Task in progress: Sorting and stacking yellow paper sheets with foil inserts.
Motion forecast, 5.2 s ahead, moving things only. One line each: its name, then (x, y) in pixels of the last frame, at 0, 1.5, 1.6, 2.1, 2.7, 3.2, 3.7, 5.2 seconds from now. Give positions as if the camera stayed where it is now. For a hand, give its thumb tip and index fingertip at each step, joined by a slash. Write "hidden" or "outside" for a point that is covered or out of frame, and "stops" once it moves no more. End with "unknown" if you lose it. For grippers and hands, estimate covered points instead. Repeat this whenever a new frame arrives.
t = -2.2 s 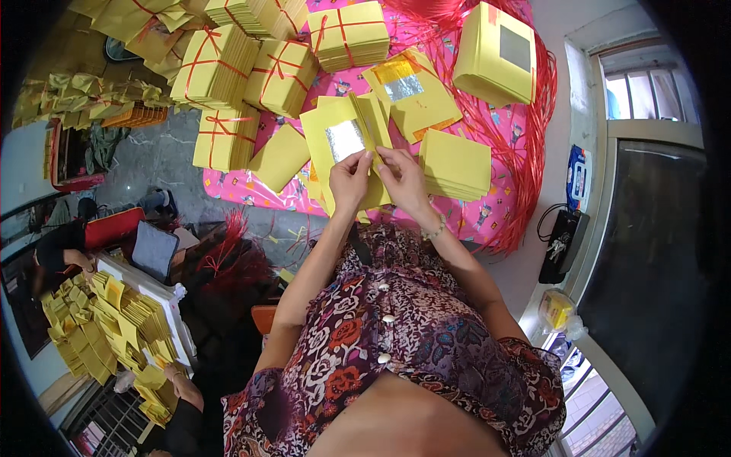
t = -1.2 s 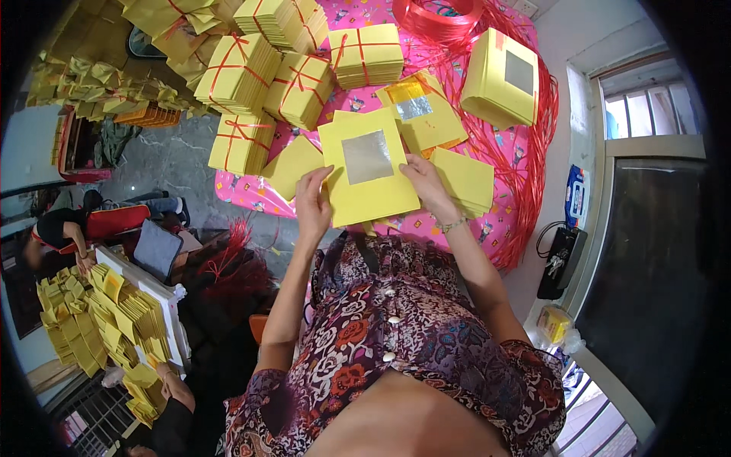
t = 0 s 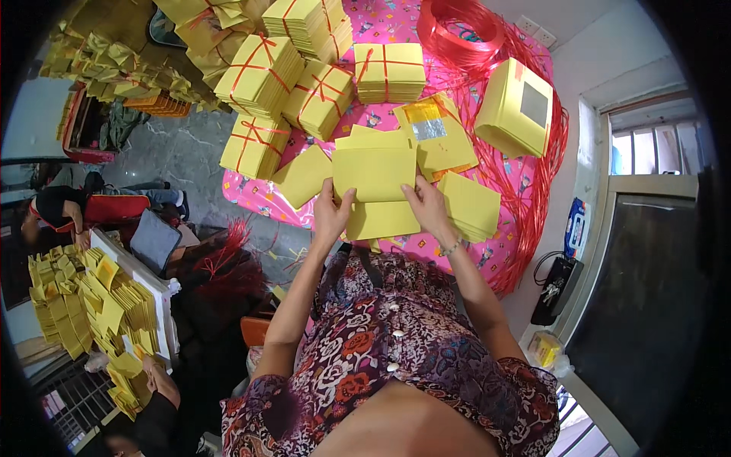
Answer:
left hand: (353, 192)/(346, 187) (354, 182)/(337, 174) (353, 181)/(336, 174) (351, 180)/(331, 171) (349, 177)/(336, 166) (372, 192)/(361, 176) (375, 195)/(366, 177) (350, 189)/(344, 174)
right hand: (406, 188)/(412, 189) (405, 185)/(416, 192) (404, 184)/(415, 192) (401, 182)/(413, 189) (400, 183)/(412, 190) (392, 183)/(400, 180) (385, 199)/(391, 197) (410, 186)/(422, 174)

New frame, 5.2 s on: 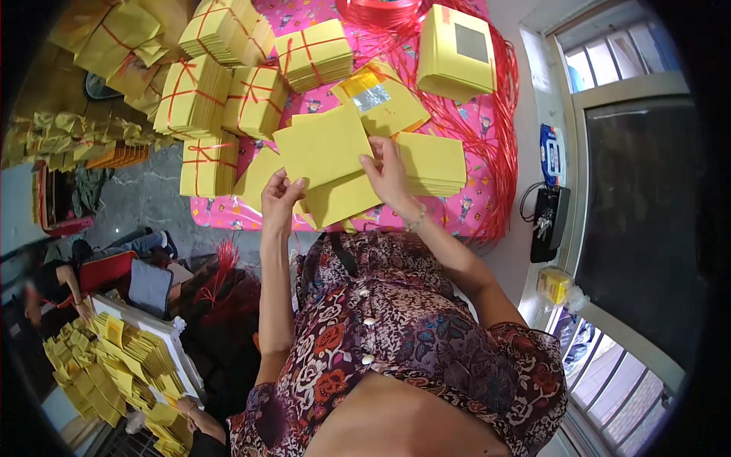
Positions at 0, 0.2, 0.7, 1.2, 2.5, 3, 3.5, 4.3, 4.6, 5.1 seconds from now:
batch of yellow sheets with silver foil: (323, 146) (366, 138) (426, 161) (423, 165) (429, 158) stops
thin bunch of yellow sheets with silver foil: (339, 199) (339, 199) (339, 199) (339, 199) (329, 161) (320, 164) (440, 57) (454, 59) stops
left hand: (304, 179)/(296, 167) (346, 163)/(338, 150) (409, 174)/(391, 153) (402, 180)/(388, 161) (322, 186)/(302, 161) (293, 192)/(284, 182) (299, 196)/(288, 182) (310, 206)/(306, 194) (319, 217)/(316, 197) (314, 206)/(313, 201)
right hand: (364, 158)/(372, 143) (404, 152)/(410, 140) (452, 173)/(461, 165) (448, 178)/(459, 171) (370, 186)/(379, 173) (357, 191)/(369, 178) (458, 93)/(463, 88) (361, 202)/(363, 187) (347, 217)/(344, 199) (341, 205)/(347, 202)

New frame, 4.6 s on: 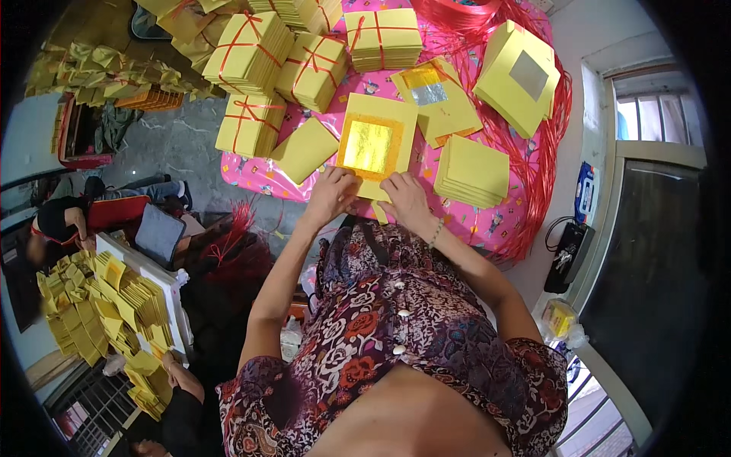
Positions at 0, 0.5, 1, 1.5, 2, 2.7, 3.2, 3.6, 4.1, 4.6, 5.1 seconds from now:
left hand: (356, 199)/(357, 179) (353, 187)/(353, 182) (356, 182)/(355, 179) (360, 181)/(358, 179) (361, 180)/(361, 178) (357, 180)/(359, 179) (358, 181)/(356, 180) (359, 180)/(355, 175) (356, 174)/(350, 175) (357, 175)/(353, 174) (355, 189)/(353, 178)
right hand: (383, 205)/(385, 187) (381, 192)/(387, 191) (383, 188)/(390, 188) (385, 186)/(393, 188) (381, 195)/(390, 183) (380, 193)/(390, 185) (381, 192)/(390, 186) (382, 187)/(394, 183) (397, 204)/(403, 190) (399, 188)/(403, 186) (397, 193)/(405, 184)

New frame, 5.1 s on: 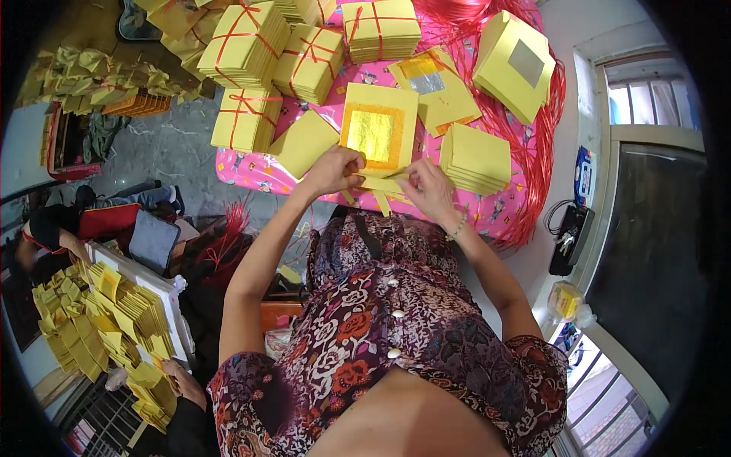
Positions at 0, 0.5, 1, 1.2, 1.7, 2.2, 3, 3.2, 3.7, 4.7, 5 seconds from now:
batch of yellow sheets with gold foil: (376, 133) (377, 130) (383, 113) (382, 112) (382, 113) (381, 111) (379, 109) (383, 110) (384, 111) (380, 104) (343, 122)
left hand: (358, 181)/(355, 170) (356, 179)/(358, 163) (375, 153)/(376, 122) (388, 152)/(394, 120) unknown
right hand: (402, 182)/(410, 174) (399, 172)/(403, 167) (408, 121)/(413, 113) (403, 109)/(412, 105) (387, 99)/(386, 90) (387, 99)/(386, 90) (395, 94)/(400, 88) (395, 134)/(402, 132) (393, 137)/(401, 133) (396, 133)/(394, 121) (393, 142)/(398, 119)

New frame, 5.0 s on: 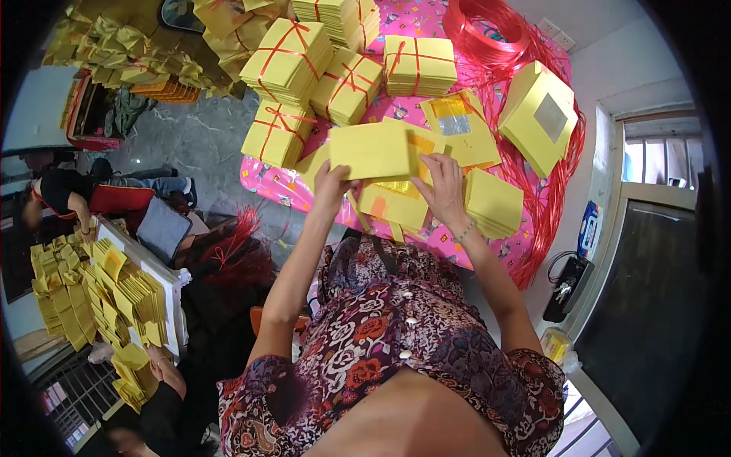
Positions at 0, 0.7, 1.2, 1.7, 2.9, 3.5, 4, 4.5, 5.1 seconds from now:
batch of yellow sheets with gold foil: (370, 151) (329, 166) stops
batch of yellow sheets with gold foil: (399, 193) (399, 171) (403, 167) (403, 167) (412, 144) stops
left hand: (347, 168)/(346, 157) (321, 183)/(313, 180) (373, 211)/(375, 196) (375, 212)/(374, 205) (418, 194)/(425, 159) (419, 191)/(424, 157) unknown
right hand: (416, 179)/(423, 158) (406, 222)/(412, 199) (407, 220)/(412, 216) (408, 214)/(412, 213) (426, 130)/(424, 125) (419, 129)/(411, 124) (416, 127)/(410, 125) (417, 127)/(414, 121) (420, 176)/(424, 174)

